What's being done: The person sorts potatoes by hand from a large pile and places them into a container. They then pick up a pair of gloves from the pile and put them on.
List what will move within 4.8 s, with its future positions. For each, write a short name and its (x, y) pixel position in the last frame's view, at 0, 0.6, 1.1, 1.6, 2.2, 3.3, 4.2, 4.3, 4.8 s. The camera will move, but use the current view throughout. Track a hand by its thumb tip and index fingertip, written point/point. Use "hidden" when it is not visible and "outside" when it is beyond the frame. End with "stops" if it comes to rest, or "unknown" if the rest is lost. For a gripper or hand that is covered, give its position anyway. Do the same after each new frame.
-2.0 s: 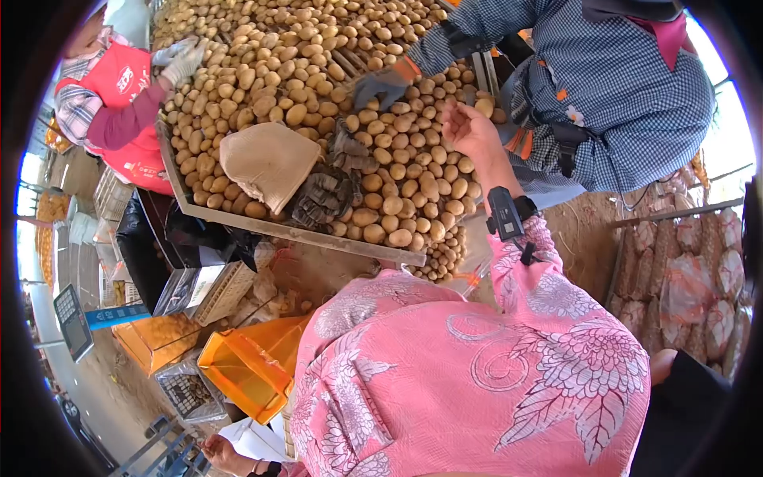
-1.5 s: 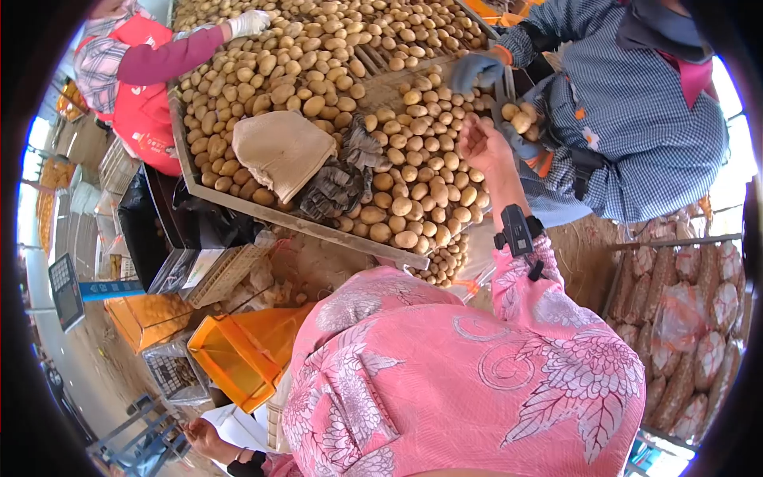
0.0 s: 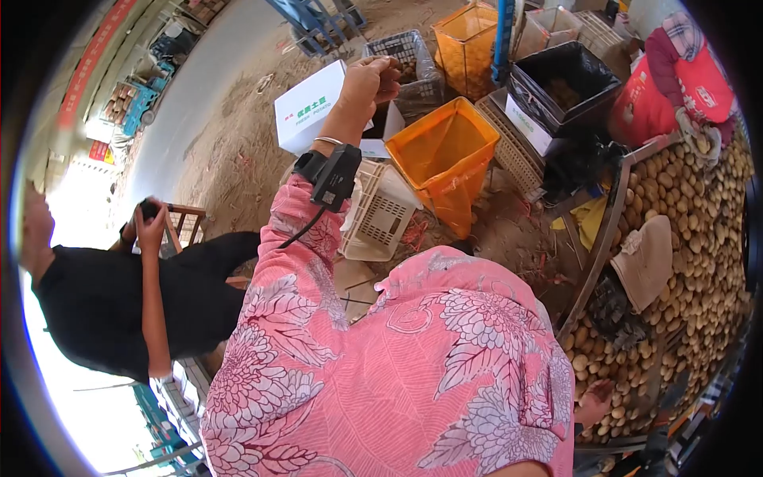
yellow potato: hidden hidden hidden hidden hidden (653, 327) (588, 380) (596, 376) hidden
left hand: (383, 60)/(395, 64) (306, 130)/(314, 130) (308, 127)/(318, 126) (310, 141)/(313, 145) (348, 100)/(356, 100) (376, 98)/(385, 98) (436, 89)/(445, 92) (436, 88)/(445, 92) (424, 95)/(437, 97)
right hand: (611, 392)/(613, 383) (635, 344)/(634, 332) (630, 350)/(630, 336) (613, 339)/(611, 332) (615, 349)/(613, 342) (658, 323)/(655, 317) (599, 363)/(596, 358) (611, 362)/(610, 357) (591, 343)/(592, 339)

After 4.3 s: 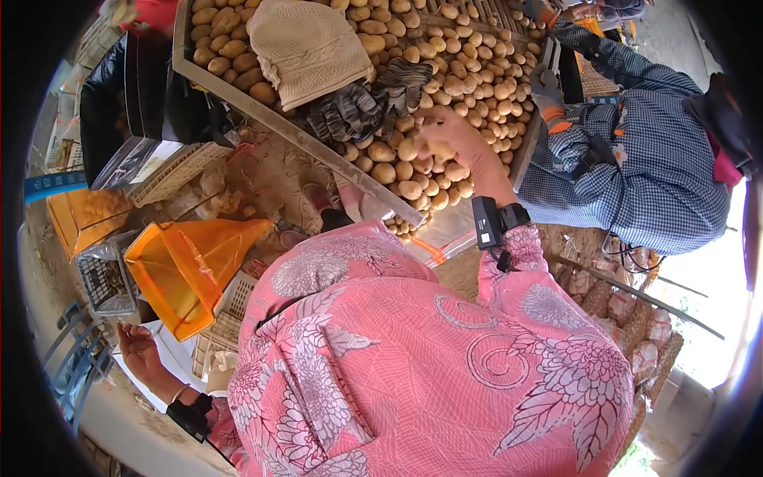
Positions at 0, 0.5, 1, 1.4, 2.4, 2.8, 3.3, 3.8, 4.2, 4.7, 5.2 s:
yellow potato: hidden hidden hidden hidden (431, 147) (338, 172) (301, 180) (331, 211) (302, 213) (294, 211) (284, 199)
yellow potato: hidden hidden hidden hidden hidden hidden (397, 165) (349, 179) (314, 181) (304, 177) (293, 165)
left hand: (119, 332)/(119, 321) (128, 341)/(126, 328) (146, 318)/(147, 307) (186, 264)/(193, 255) (349, 145)/(358, 149) (341, 157)/(349, 153) (296, 156)/(313, 165) (357, 187)/(357, 166) (320, 182)/(327, 174) (307, 175)/(316, 163) (295, 165)/(303, 152)
right hand: (427, 128)/(420, 119) (390, 153)/(387, 144) (385, 162)/(385, 140) (386, 156)/(390, 144) (435, 124)/(422, 121) (397, 166)/(385, 150) (407, 161)/(396, 161) (390, 176)/(368, 172) (494, 135)/(498, 128) (494, 91)/(500, 85) (454, 111)/(458, 102)

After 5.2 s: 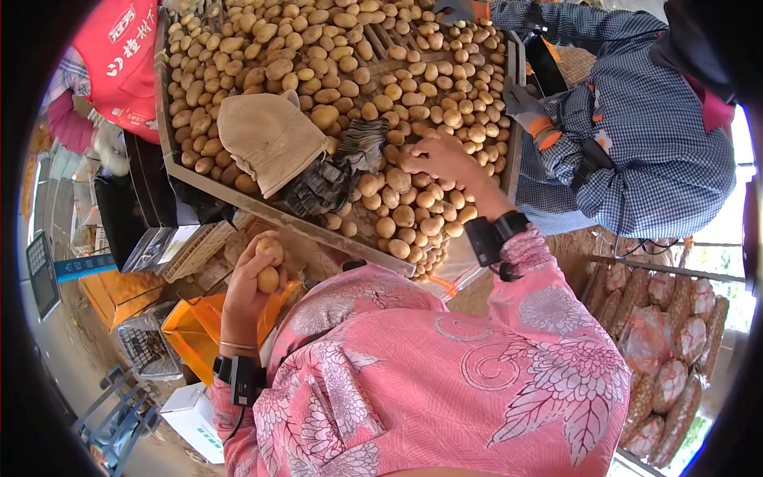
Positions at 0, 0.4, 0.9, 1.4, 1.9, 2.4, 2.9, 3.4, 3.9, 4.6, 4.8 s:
beige knit hat: (268, 138) (268, 138) (268, 138) (268, 138) (268, 138) (268, 138) (268, 138) (268, 138) (267, 133) (147, 33) (137, 20)
yellow potato: (268, 279) (259, 291) (263, 291) (267, 292) (254, 307) (266, 305) (267, 298) (259, 293) (225, 308) (203, 366) (208, 377)
yellow potato: (269, 250) (259, 263) (264, 263) (270, 264) (254, 281) (268, 277) (272, 269) (255, 267) (213, 283) (185, 351) (189, 363)
yellow potato: hidden hidden hidden hidden hidden (403, 218) (375, 211) (282, 268) (237, 292) (203, 348) (206, 360)
left hand: (270, 251)/(277, 237) (257, 260)/(266, 246) (263, 261)/(272, 247) (266, 263)/(274, 249) (251, 278)/(260, 264) (265, 275)/(273, 259) (257, 263)/(282, 258) (241, 256)/(264, 253) (198, 277)/(220, 270) (173, 354)/(184, 341) (179, 367)/(187, 354)
right hand: (416, 157)/(420, 146) (406, 140)/(413, 125) (464, 124)/(477, 111) (449, 170)/(450, 148) (441, 160)/(435, 141) (405, 221)/(401, 202) (387, 205)/(374, 209) (296, 265)/(285, 259) (288, 129)/(294, 96) (135, 12)/(148, 7) (125, 4)/outside

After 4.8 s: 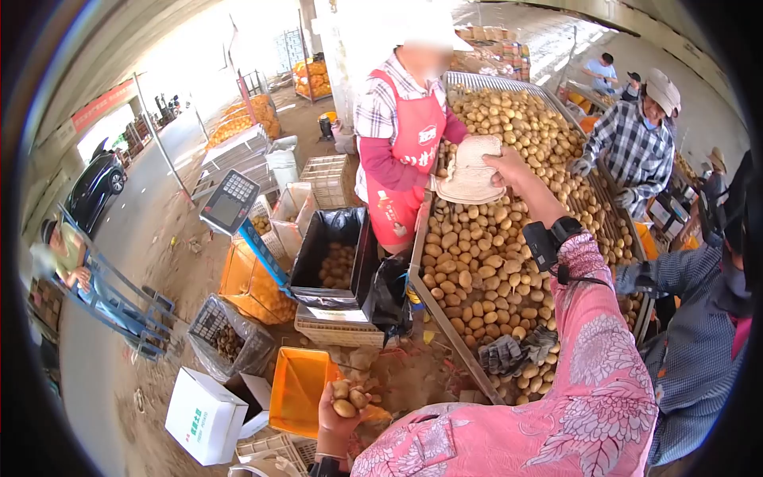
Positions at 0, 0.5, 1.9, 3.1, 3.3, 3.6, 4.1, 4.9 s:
pair of gray striped gloves: (516, 352) (516, 352) (516, 352) (501, 354) (495, 351) (480, 354) (485, 285) (485, 285)
left hand: (326, 383)/(347, 383) (324, 389)/(344, 388) (320, 251)/(323, 251) (425, 365)/(432, 362) (421, 363)/(428, 359) (418, 362)/(424, 359) (417, 354)/(423, 351) (427, 350)/(433, 348)
right hand: (483, 158)/(485, 158) (468, 158)/(472, 156) (577, 384)/(574, 381) (522, 352)/(530, 338) (512, 356)/(515, 346) (496, 346)/(491, 342) (519, 294)/(525, 280) (505, 336)/(506, 329)

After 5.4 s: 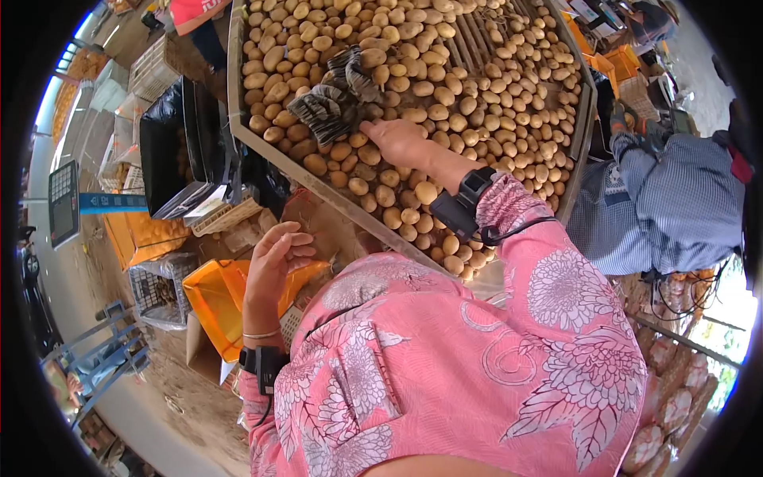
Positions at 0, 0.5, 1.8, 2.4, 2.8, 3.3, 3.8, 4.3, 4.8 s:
yellow potato: hidden (328, 215) (289, 263) (298, 264) (314, 258) (314, 267) (326, 266) (320, 275) (343, 218)
yellow potato: hidden hidden hidden (396, 100) (366, 175) (321, 236) (335, 239) (325, 241) hidden
yellow potato: hidden hidden hidden hidden hidden hidden hidden (458, 127) (481, 151)
left hand: (286, 236)/(296, 227) (328, 217)/(334, 205) (291, 237)/(294, 234) (300, 237)/(304, 235) (323, 230)/(330, 212) (325, 241)/(328, 224) (339, 245)/(340, 222) (327, 243)/(333, 234) (357, 186)/(356, 167)
right hand: (385, 142)/(369, 129) (349, 185)/(342, 174) (412, 87)/(412, 74) (397, 108)/(399, 96) (364, 187)/(357, 171) (485, 158)/(498, 140) (471, 192)/(466, 178) (461, 134)/(459, 120) (477, 165)/(479, 146)

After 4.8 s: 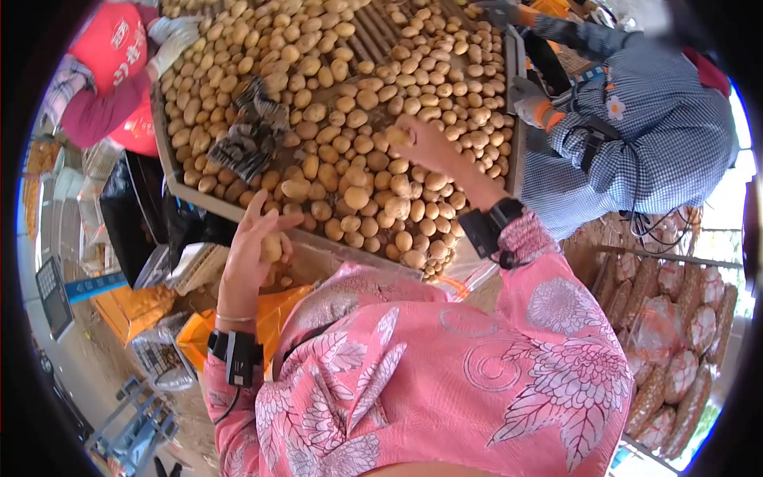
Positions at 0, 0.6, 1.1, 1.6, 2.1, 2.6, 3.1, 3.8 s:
yellow potato: (272, 247) (262, 274) (261, 278) (259, 283) (272, 281) (256, 293) (264, 294) (265, 302)
yellow potato: hidden hidden hidden (362, 102) (281, 253) (257, 263) (270, 270) (261, 282)
yellow potato: hidden hidden hidden hidden hidden hidden (313, 169) (276, 277)
left hand: (271, 214)/(274, 195) (263, 242)/(273, 229) (261, 249)/(270, 235) (257, 252)/(267, 238) (278, 250)/(288, 239) (253, 261)/(265, 256) (255, 265)/(265, 255) (246, 275)/(266, 274)
right hand: (397, 153)/(396, 133) (443, 124)/(450, 105) (390, 173)/(385, 160) (366, 111)/(358, 98) (353, 212)/(333, 187) (361, 151)/(348, 142) (323, 186)/(320, 174) (399, 217)/(377, 198)

